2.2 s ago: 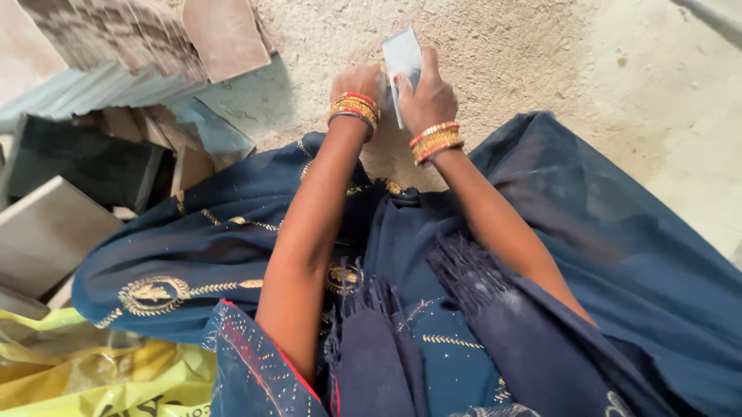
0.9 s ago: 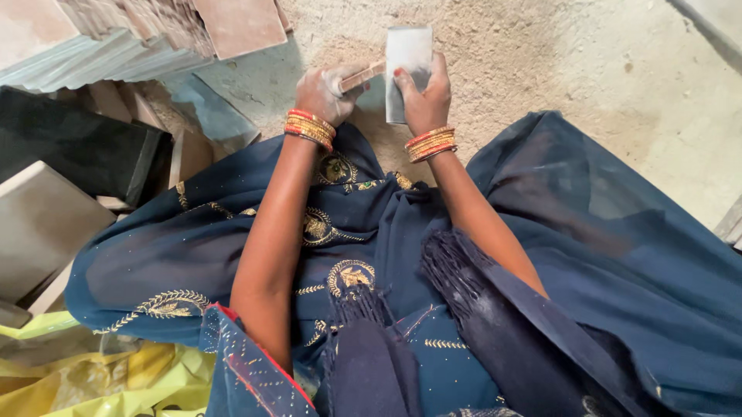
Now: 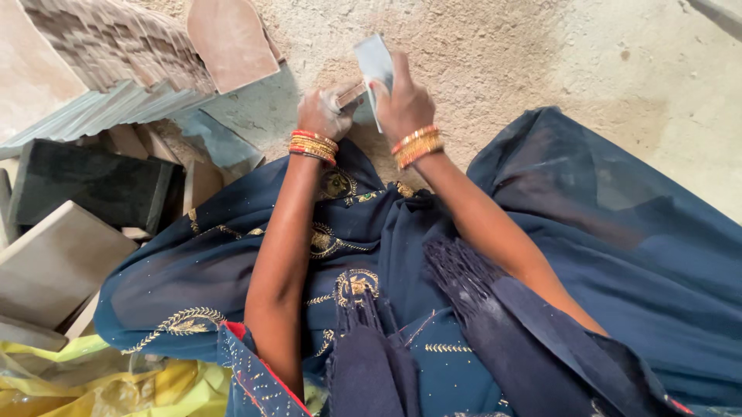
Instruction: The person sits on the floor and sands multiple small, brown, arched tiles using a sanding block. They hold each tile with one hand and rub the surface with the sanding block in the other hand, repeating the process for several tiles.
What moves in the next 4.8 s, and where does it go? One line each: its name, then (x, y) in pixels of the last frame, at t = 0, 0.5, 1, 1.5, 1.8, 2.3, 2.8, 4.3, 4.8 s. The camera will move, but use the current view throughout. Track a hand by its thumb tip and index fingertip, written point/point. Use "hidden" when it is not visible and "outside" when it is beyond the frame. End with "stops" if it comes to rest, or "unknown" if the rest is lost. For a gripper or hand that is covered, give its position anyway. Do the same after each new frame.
grey rectangular sanding block: (377, 74) (380, 78) (390, 87) (379, 62) (373, 75) (394, 95) (384, 60) (364, 79) (358, 83)
left hand: (357, 103)/(362, 83) (352, 106)/(357, 90) (351, 102)/(351, 85) (353, 106)/(354, 87) (356, 106)/(358, 83) (363, 96)/(362, 75) (367, 94)/(365, 77) (368, 90)/(357, 94) (360, 91)/(351, 95)
right hand: (380, 68)/(396, 43) (383, 70)/(400, 51) (387, 92)/(404, 66) (380, 78)/(394, 64) (372, 78)/(387, 59) (389, 93)/(406, 73) (386, 73)/(404, 49) (366, 82)/(379, 50) (362, 82)/(377, 52)

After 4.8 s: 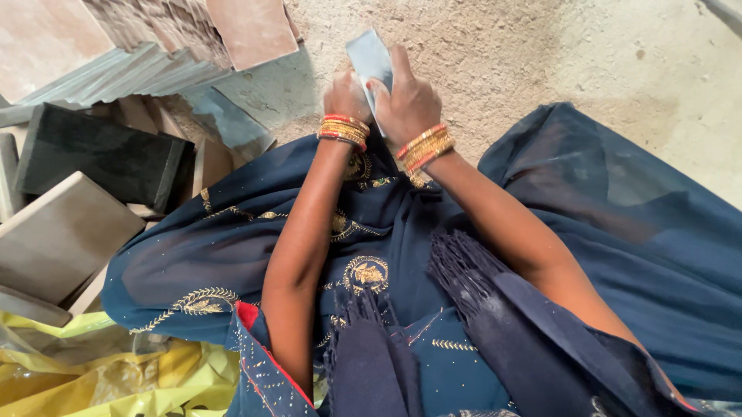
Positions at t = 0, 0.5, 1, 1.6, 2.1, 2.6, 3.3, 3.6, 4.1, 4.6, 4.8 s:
grey rectangular sanding block: (372, 71) (383, 64) (379, 54) (393, 31) (374, 44) (381, 68) (377, 73) (373, 45) (379, 54) (413, 69) (398, 67)
left hand: (371, 81)/(361, 85) (380, 90)/(375, 78) (372, 96)/(372, 88) (373, 94)/(379, 71) (371, 92)/(373, 81) (369, 86)/(376, 72) (372, 90)/(366, 84) (368, 93)/(374, 79) (377, 87)/(374, 79) (378, 85)/(378, 66) (375, 88)/(378, 71)
right hand: (375, 71)/(393, 40) (387, 68)/(402, 43) (381, 67)/(393, 42) (393, 53)/(411, 20) (382, 71)/(395, 48) (384, 83)/(399, 62) (378, 67)/(393, 41) (379, 65)/(394, 44) (387, 72)/(400, 57) (408, 72)/(429, 48) (400, 74)/(419, 49)

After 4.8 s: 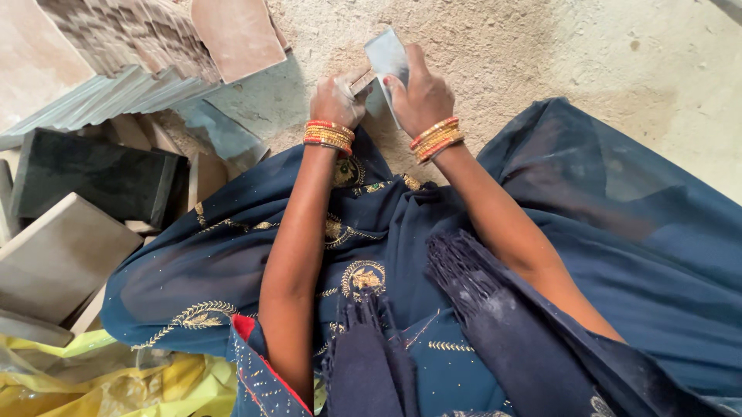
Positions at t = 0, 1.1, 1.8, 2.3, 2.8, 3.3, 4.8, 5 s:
grey rectangular sanding block: (390, 68) (393, 66) (410, 48) (367, 62) (355, 74) (335, 83) (310, 62) (311, 63)
small brown arched tile: (363, 82) (360, 83) (351, 68) (347, 69) (338, 94) hidden (295, 81) (305, 88)
left hand: (368, 90)/(370, 72) (365, 91)/(367, 71) (342, 87)/(330, 75) (357, 81)/(349, 71) (346, 91)/(337, 91) (348, 99)/(341, 92) (296, 89)/(285, 80) (310, 92)/(304, 83)
right hand: (391, 75)/(410, 49) (387, 58)/(403, 36) (397, 62)/(419, 35) (382, 75)/(364, 34) (382, 100)/(357, 60) (377, 102)/(352, 63) (349, 79)/(319, 32) (346, 80)/(316, 46)

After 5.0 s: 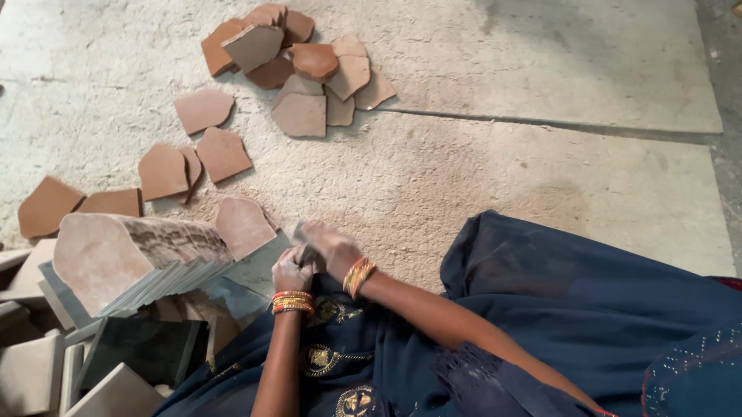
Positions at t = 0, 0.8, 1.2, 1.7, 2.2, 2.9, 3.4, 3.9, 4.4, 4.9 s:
grey rectangular sanding block: (304, 236) (333, 237) (318, 244) (324, 233) (329, 229) (347, 214) (327, 223) (327, 215) (355, 226) (335, 223)
small brown arched tile: (305, 255) (323, 256) (316, 259) (321, 253) (322, 251) (320, 253) (330, 259) (334, 252) (324, 247) (322, 252)
left hand: (309, 257)/(304, 252) (321, 271)/(324, 245) (318, 272)/(318, 253) (320, 270)/(320, 250) (318, 272)/(319, 248) (313, 271)/(312, 258) (323, 270)/(326, 256) (327, 268)/(327, 259) (321, 261)/(321, 248) (322, 265)/(327, 242)
right hand: (332, 241)/(305, 225) (358, 243)/(334, 217) (347, 248)/(322, 227) (354, 243)/(326, 219) (350, 245)/(329, 224) (358, 232)/(338, 204) (340, 238)/(341, 213) (334, 229)/(330, 200) (348, 235)/(350, 208) (336, 223)/(332, 195)

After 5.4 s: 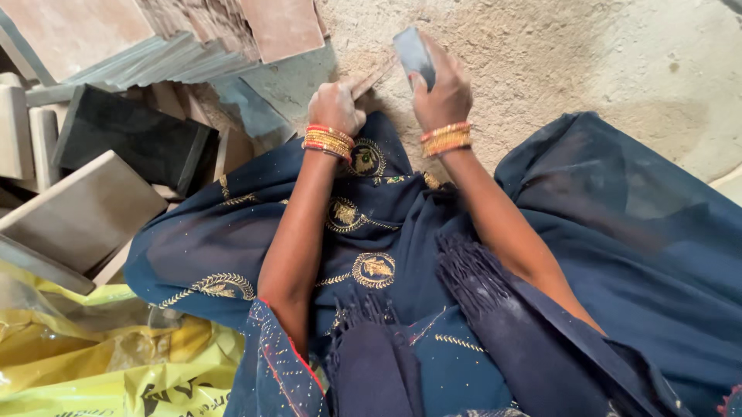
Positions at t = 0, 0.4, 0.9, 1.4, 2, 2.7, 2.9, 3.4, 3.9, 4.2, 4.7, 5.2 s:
grey rectangular sanding block: (414, 59) (400, 52) (392, 60) (363, 84) (396, 58) (388, 70) (407, 75) (413, 73) (407, 65) (439, 76) (397, 47) (418, 46)
small brown arched tile: (369, 80) (377, 81) (374, 85) (360, 103) (375, 85) (375, 93) (386, 86) (399, 92) (399, 88) (388, 81) (380, 93) (388, 92)
left hand: (356, 104)/(358, 90) (360, 112)/(364, 89) (361, 115)/(367, 86) (366, 100)/(362, 97) (365, 101)/(369, 82) (371, 105)/(379, 83) (375, 108)/(386, 76) (384, 119)/(394, 84) (384, 113)/(395, 78) (384, 93)/(392, 78) (377, 105)/(394, 86) (374, 107)/(397, 83)
right hand: (416, 73)/(426, 34) (413, 81)/(401, 49) (416, 86)/(396, 52) (401, 101)/(383, 57) (425, 76)/(406, 39) (413, 95)/(398, 54) (416, 111)/(397, 73) (420, 105)/(410, 72) (431, 93)/(414, 51) (434, 92)/(439, 56) (398, 64)/(419, 44) (413, 61)/(436, 32)

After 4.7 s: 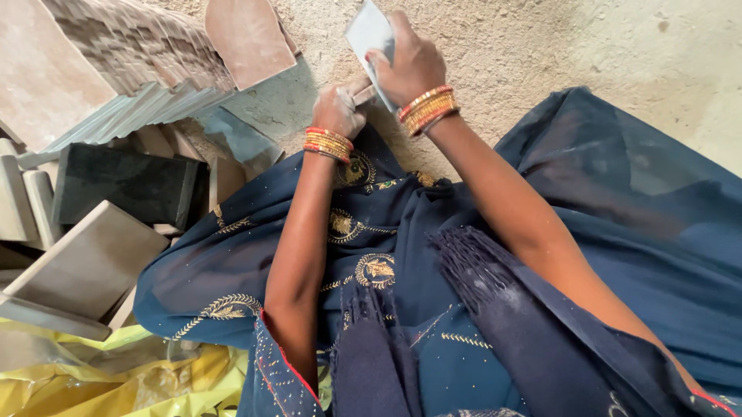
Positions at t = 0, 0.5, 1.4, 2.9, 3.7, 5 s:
grey rectangular sanding block: (373, 46) (394, 42) (327, 52) (343, 50) (350, 72) (398, 24)
small brown arched tile: (364, 94) (371, 92) hidden hidden hidden (339, 110)
left hand: (363, 106)/(377, 84) (360, 108)/(379, 81) (309, 104)/(304, 85) (329, 107)/(330, 90) (338, 107)/(334, 90) outside
right hand: (376, 64)/(394, 40) (391, 58)/(410, 25) (339, 81)/(344, 61) (346, 75)/(360, 61) (349, 71)/(365, 45) (390, 25)/(410, 2)

